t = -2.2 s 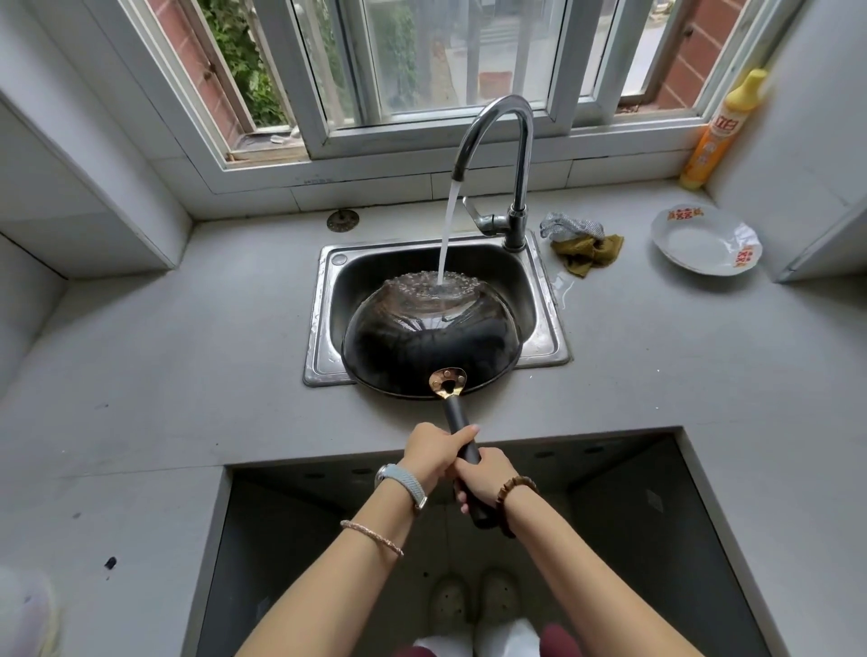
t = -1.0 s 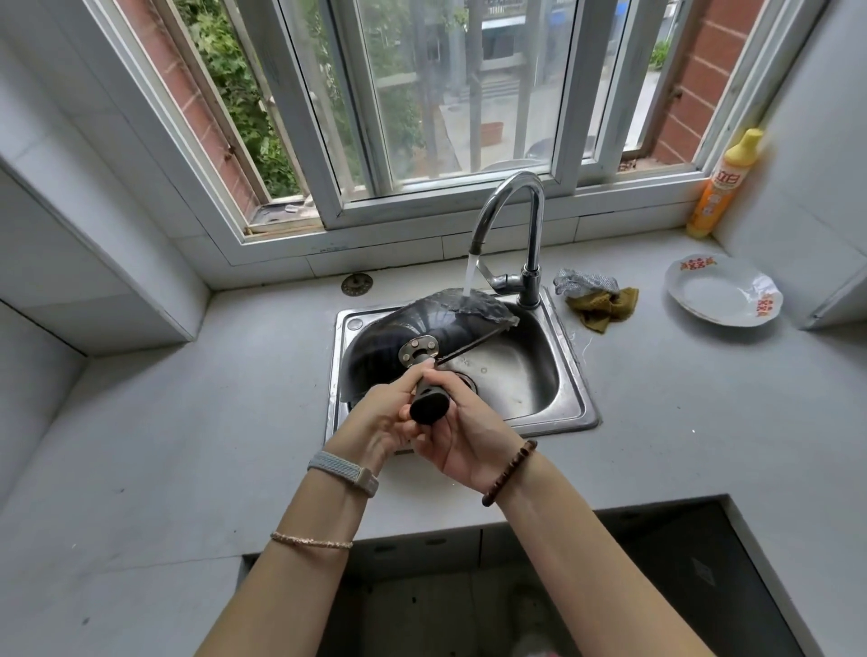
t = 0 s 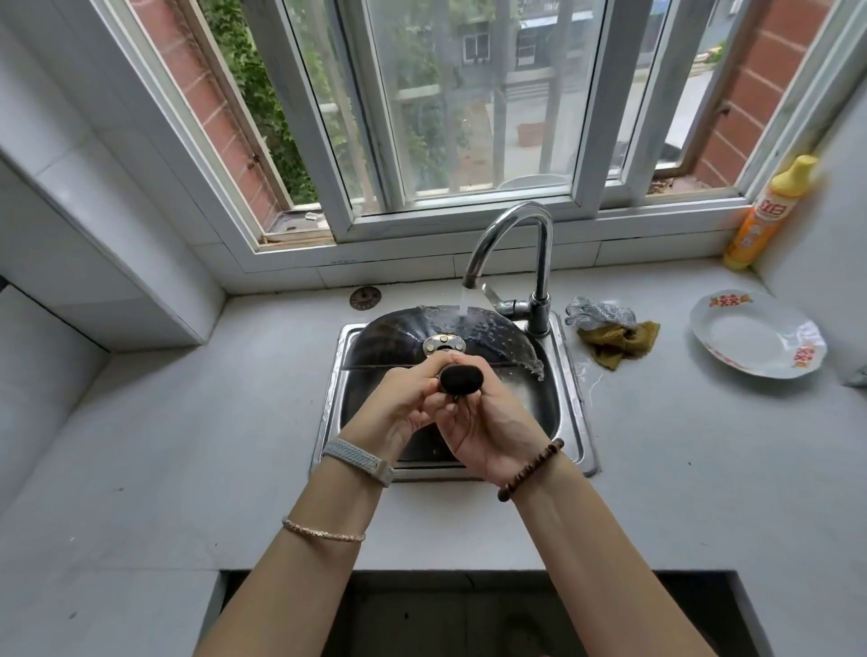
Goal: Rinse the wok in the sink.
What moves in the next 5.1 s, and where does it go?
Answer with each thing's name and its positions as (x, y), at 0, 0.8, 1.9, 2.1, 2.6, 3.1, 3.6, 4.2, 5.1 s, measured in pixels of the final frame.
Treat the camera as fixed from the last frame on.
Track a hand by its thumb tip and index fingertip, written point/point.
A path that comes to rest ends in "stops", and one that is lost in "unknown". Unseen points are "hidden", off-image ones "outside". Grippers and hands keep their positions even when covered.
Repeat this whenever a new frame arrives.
black wok: (442, 339) (447, 346) (418, 429) (420, 426) (436, 405) (481, 356) (492, 341) (478, 355) (437, 401)
left hand: (457, 370)/(462, 374) (469, 366)/(465, 387) (471, 522)/(472, 538) (474, 519)/(472, 535) (508, 467)/(491, 499) (569, 411)/(545, 436) (575, 392)/(555, 418) (568, 416)/(543, 441) (514, 476)/(510, 497)
right hand: (445, 350)/(427, 364) (457, 361)/(438, 383) (422, 566)/(424, 581) (428, 558)/(432, 563) (470, 510)/(469, 521) (549, 443)/(548, 440) (564, 414)/(563, 416) (540, 438)/(541, 450) (487, 514)/(491, 521)

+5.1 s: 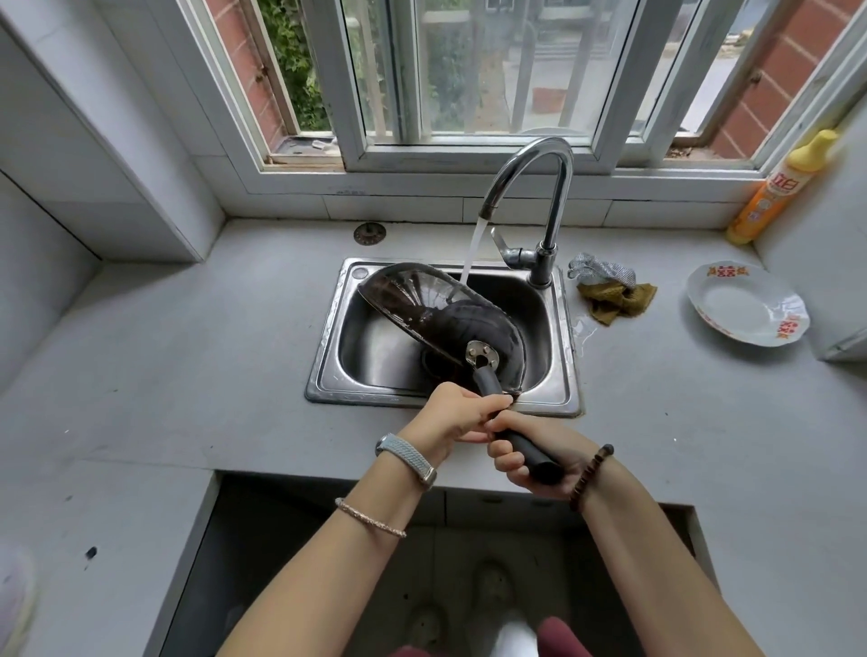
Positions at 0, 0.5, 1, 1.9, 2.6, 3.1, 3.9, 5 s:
black wok: (444, 321) (419, 349) (409, 369) (475, 317) (493, 307) (459, 337) (441, 356) (420, 325)
left hand: (510, 397)/(503, 417) (484, 441)/(474, 453) (470, 466)/(447, 483) (539, 444)/(504, 465) (552, 432)/(521, 453) (518, 441)/(485, 463) (487, 442)/(474, 468) (433, 414)/(450, 416)
right hand: (483, 426)/(486, 431) (450, 480)/(453, 477) (435, 505)/(430, 503) (511, 484)/(526, 500) (526, 467)/(543, 480) (490, 482)/(495, 485) (454, 483)/(457, 475) (406, 448)/(416, 431)

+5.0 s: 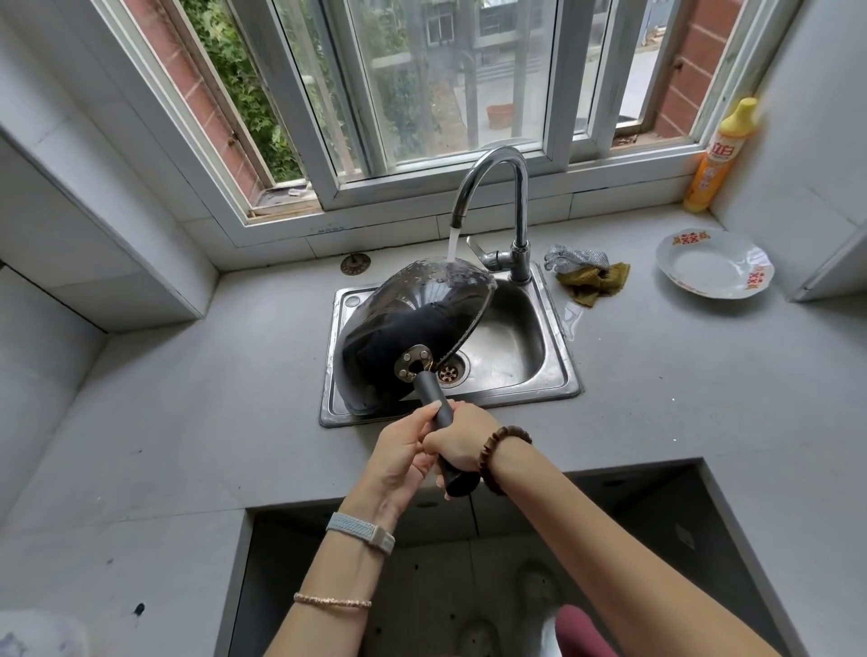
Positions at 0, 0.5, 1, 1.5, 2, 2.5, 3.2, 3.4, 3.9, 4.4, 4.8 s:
black wok: (413, 329) (422, 341) (440, 331) (464, 312) (448, 293) (446, 302) (486, 288) (490, 279) (498, 270) (487, 282) (463, 307)
left hand: (440, 407)/(456, 407) (462, 412)/(475, 421) (488, 402)/(484, 428) (517, 392)/(494, 423) (494, 378)/(462, 406) (484, 378)/(463, 396) (527, 345)/(515, 366) (539, 335)/(527, 358) (561, 319)/(541, 353) (539, 340)/(527, 366) (511, 364)/(508, 377)
right hand: (420, 441)/(427, 426) (447, 450)/(445, 444) (464, 446)/(459, 440) (484, 427)/(479, 420) (464, 412)/(477, 414) (453, 407)/(454, 406) (507, 361)/(507, 361) (519, 350)/(519, 346) (539, 339)/(544, 343) (524, 359)/(525, 365) (487, 385)/(488, 393)

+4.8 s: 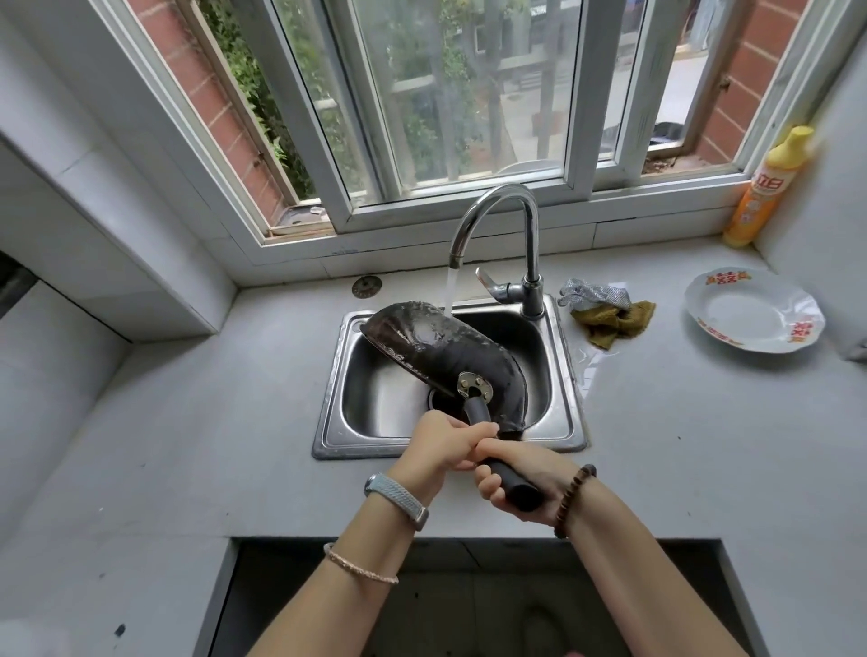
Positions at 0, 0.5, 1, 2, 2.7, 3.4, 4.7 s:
black wok: (447, 360) (409, 395) (392, 426) (391, 426) (282, 375) (201, 305) (207, 364)
left hand: (496, 425)/(491, 440) (456, 477)/(455, 493) (436, 517)/(431, 537) (442, 525)/(443, 529) (352, 482)/(348, 509) (304, 458)/(304, 473) (316, 446)/(302, 475)
right hand: (464, 452)/(463, 461) (424, 519)/(422, 514) (399, 568)/(399, 566) (406, 565)/(428, 530) (312, 548)/(308, 538) (257, 521)/(270, 474) (238, 560)/(251, 547)

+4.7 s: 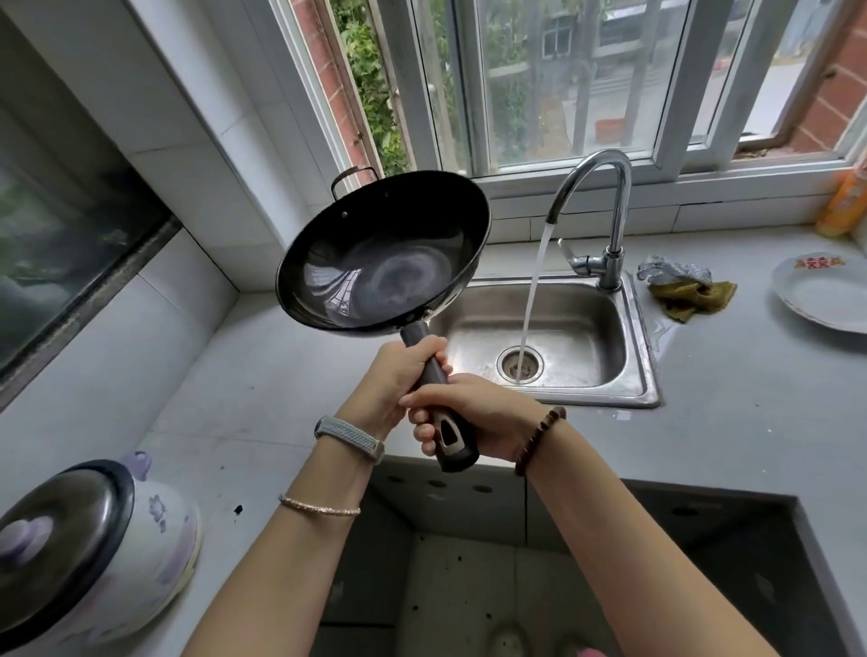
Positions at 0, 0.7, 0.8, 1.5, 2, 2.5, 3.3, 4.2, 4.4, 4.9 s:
black wok: (385, 255) (435, 319) (451, 320) (523, 343) (528, 347) (523, 349) (522, 351) (531, 331) (519, 338) (502, 345)
left hand: (446, 342)/(440, 357) (467, 406)/(468, 410) (480, 406)/(483, 412) (546, 427)/(548, 434) (554, 449)/(546, 462) (558, 463)/(554, 478) (564, 479)/(558, 489) (564, 436)/(561, 445) (554, 441)/(549, 450) (541, 446)/(533, 454)
right hand: (400, 402)/(411, 394) (427, 440)/(453, 439) (444, 439)/(467, 435) (505, 452)/(523, 448) (499, 491)/(512, 490) (516, 511)/(523, 510) (520, 523)/(526, 527) (526, 472)/(535, 472) (515, 480)/(519, 480) (505, 493)/(506, 493)

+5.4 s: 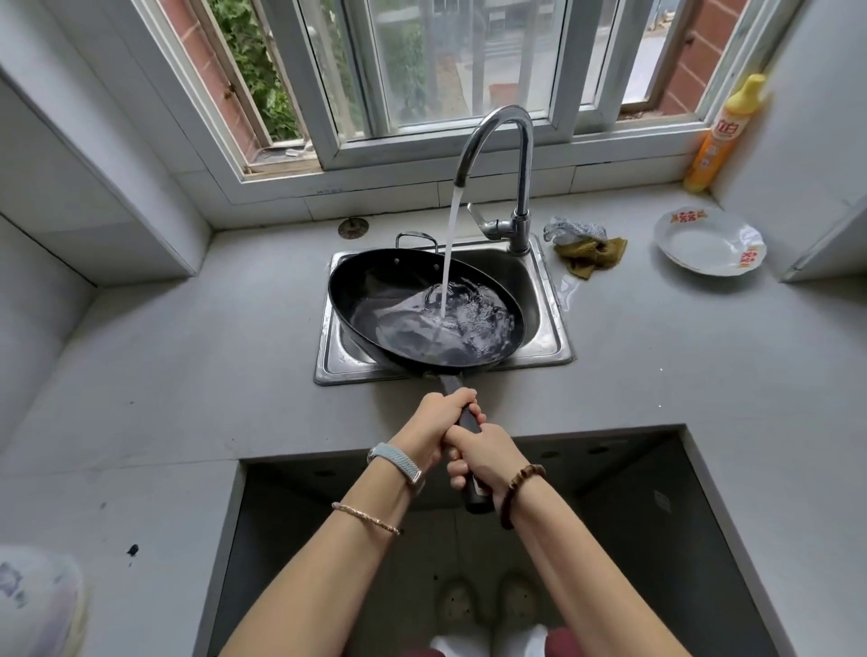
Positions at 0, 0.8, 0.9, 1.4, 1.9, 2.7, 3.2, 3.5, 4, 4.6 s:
black wok: (425, 310) (382, 278) (372, 270) (340, 219) (343, 207) (335, 200) (297, 197) (224, 243) (194, 291) (201, 302)
left hand: (474, 397)/(472, 406) (422, 377)/(433, 394) (413, 374)/(425, 393) (384, 354)/(392, 386) (382, 356)/(390, 388) (374, 356)/(381, 387) (362, 355)/(380, 379) (346, 344)/(344, 368) (299, 360)/(294, 378) (295, 363)/(289, 377)
right hand: (447, 442)/(454, 440) (400, 400)/(425, 397) (390, 398)/(415, 395) (366, 390)/(392, 402) (383, 404)/(400, 422) (372, 404)/(393, 422) (340, 415)/(352, 403) (324, 419)/(325, 407) (279, 420)/(278, 420) (270, 415)/(270, 410)

